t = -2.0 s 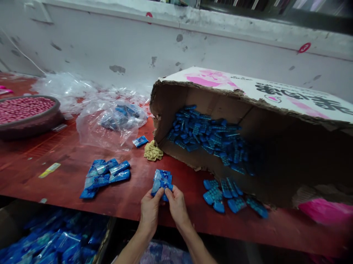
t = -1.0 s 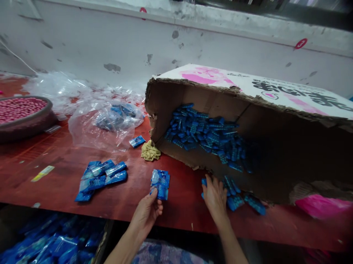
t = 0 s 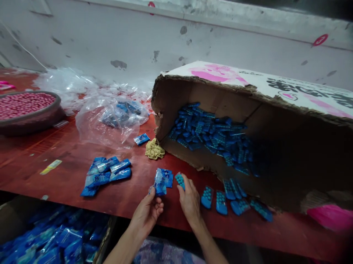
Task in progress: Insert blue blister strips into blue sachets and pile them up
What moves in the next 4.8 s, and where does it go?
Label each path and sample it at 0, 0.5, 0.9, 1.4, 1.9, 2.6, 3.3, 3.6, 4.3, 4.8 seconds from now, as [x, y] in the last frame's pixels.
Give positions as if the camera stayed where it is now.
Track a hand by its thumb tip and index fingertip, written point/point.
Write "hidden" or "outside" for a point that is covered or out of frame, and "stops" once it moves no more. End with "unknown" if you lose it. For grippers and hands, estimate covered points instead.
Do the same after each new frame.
blue sachet: [159, 189] [160, 188] [159, 189] [164, 191] [167, 199] [170, 201] [169, 201] [168, 196] [121, 169] [121, 169]
blue blister strip: [180, 181] [176, 192] [175, 194] [174, 196] hidden hidden hidden hidden hidden hidden
left hand: [156, 189]/[157, 192] [158, 187]/[159, 192] [158, 187]/[159, 191] [162, 187]/[163, 190] [162, 192]/[166, 188] [165, 195]/[171, 190] [168, 197]/[175, 192] [166, 194]/[172, 193] [127, 180]/[120, 174] [158, 188]/[157, 185]
right hand: [181, 186]/[180, 174] [177, 196]/[173, 185] [177, 197]/[171, 189] [171, 199]/[170, 190] [170, 212]/[169, 186] [176, 214]/[173, 185] [176, 214]/[174, 182] [173, 206]/[174, 183] [169, 183]/[168, 180] [170, 181]/[169, 181]

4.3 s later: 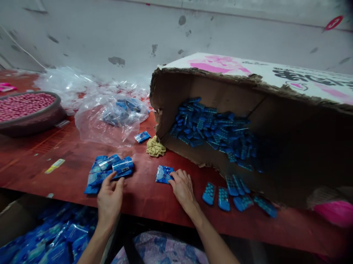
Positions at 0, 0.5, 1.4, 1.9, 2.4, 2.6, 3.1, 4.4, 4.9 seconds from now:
blue sachet: hidden [165, 174] [166, 184] [166, 187] [168, 190] [166, 189] [168, 191] [163, 185] [162, 185]
blue blister strip: [209, 194] [209, 194] [209, 194] [209, 194] [209, 194] [208, 190] [184, 189] [182, 189] [179, 193]
left hand: [129, 178]/[122, 171] [159, 185]/[158, 182] [167, 185]/[166, 187] [169, 184]/[168, 187] [170, 188]/[169, 193] [167, 187]/[166, 193] [169, 190]/[169, 194] [160, 185]/[161, 191] [160, 184]/[161, 190]
right hand: [171, 180]/[170, 177] [172, 178]/[171, 178] [171, 186]/[170, 179] [170, 185]/[168, 190] [191, 185]/[192, 185] [205, 188]/[207, 183] [180, 185]/[180, 176] [183, 191]/[181, 185] [181, 192]/[181, 185]

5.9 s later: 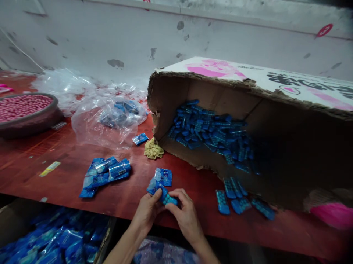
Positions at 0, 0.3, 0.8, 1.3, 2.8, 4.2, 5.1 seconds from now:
blue sachet: [157, 189] [164, 197] [165, 202] [168, 200] hidden [122, 180] [122, 180]
blue blister strip: [169, 199] [170, 209] hidden hidden hidden hidden hidden
left hand: [163, 190]/[163, 192] [163, 193]/[169, 190] [166, 203]/[175, 199] [168, 200]/[174, 202] unknown
right hand: [170, 204]/[168, 197] [172, 216]/[173, 184] [173, 228]/[170, 181] [176, 216]/[170, 184] [172, 178]/[170, 181] [153, 158]/[154, 148] [173, 191]/[169, 189]

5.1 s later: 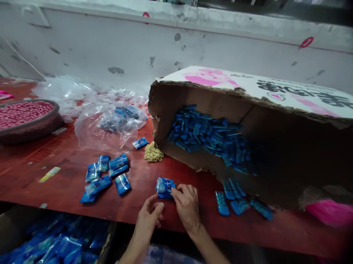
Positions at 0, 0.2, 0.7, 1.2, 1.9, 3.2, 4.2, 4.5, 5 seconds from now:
blue sachet: [166, 186] [165, 192] [166, 195] [174, 197] [165, 195] [164, 193] [162, 194] stops
blue blister strip: [222, 203] [222, 203] [222, 203] [222, 203] [193, 191] [190, 193] [177, 203] [177, 204] [170, 203]
left hand: [162, 202]/[160, 196] [166, 197]/[166, 197] [168, 194]/[168, 195] [176, 197]/[174, 197] [161, 195]/[162, 200] [158, 194]/[159, 199] [157, 191]/[159, 193] [158, 191]/[159, 194] [164, 192]/[162, 192]
right hand: [173, 193]/[169, 192] [172, 200]/[169, 192] [171, 192]/[170, 198] [178, 191]/[177, 202] [192, 197]/[190, 187] [190, 197]/[187, 189] [180, 211]/[175, 198] [179, 211]/[172, 199] [171, 210]/[165, 198]

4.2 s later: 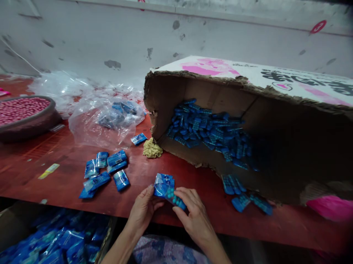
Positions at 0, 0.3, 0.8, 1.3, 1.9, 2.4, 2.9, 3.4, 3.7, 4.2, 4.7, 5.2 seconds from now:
blue sachet: [161, 190] [162, 191] [159, 192] [165, 196] [166, 193] [115, 171] stops
left hand: [156, 187]/[158, 189] [156, 187]/[158, 190] [162, 188]/[161, 188] [163, 193]/[168, 189] [167, 197]/[172, 198] [124, 180]/[134, 176] [153, 189]/[155, 187] [158, 188]/[154, 184] [162, 188]/[163, 188] [161, 192]/[160, 191] [159, 184]/[158, 172] [165, 186]/[165, 185]
right hand: [179, 206]/[173, 194] [177, 207]/[171, 195] [170, 206]/[163, 194] [167, 210]/[173, 180] [171, 207]/[172, 178] [170, 188]/[168, 186] [169, 185]/[168, 186] [168, 185]/[166, 183] [168, 186]/[168, 178] [169, 183]/[168, 188] [171, 174]/[169, 173] [169, 180]/[168, 187]

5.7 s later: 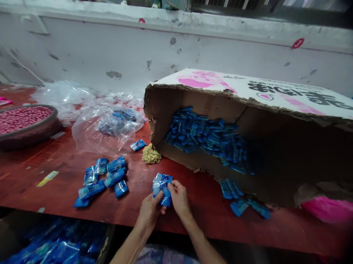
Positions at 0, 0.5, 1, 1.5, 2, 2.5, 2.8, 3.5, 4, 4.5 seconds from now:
blue sachet: [162, 194] [156, 197] [165, 192] [169, 197] [163, 199] [163, 204] [165, 202] [156, 198] [160, 201] [159, 201]
blue blister strip: [226, 189] [226, 189] [226, 189] [226, 189] [201, 191] [172, 191] [174, 191] [174, 196] [186, 194] [186, 194]
left hand: [165, 191]/[164, 196] [158, 194]/[156, 197] [168, 189]/[166, 193] [173, 197]/[170, 204] [161, 198]/[161, 204] [165, 199]/[162, 208] [167, 195]/[167, 198] [151, 194]/[152, 204] [159, 197]/[158, 205] [158, 198]/[158, 204]
right hand: [169, 183]/[166, 191] [172, 185]/[171, 178] [171, 188]/[170, 196] [200, 190]/[200, 193] [200, 194]/[201, 186] [171, 200]/[173, 187] [170, 195]/[172, 184] [177, 199]/[175, 195] [165, 198]/[166, 184] [166, 194]/[165, 187]

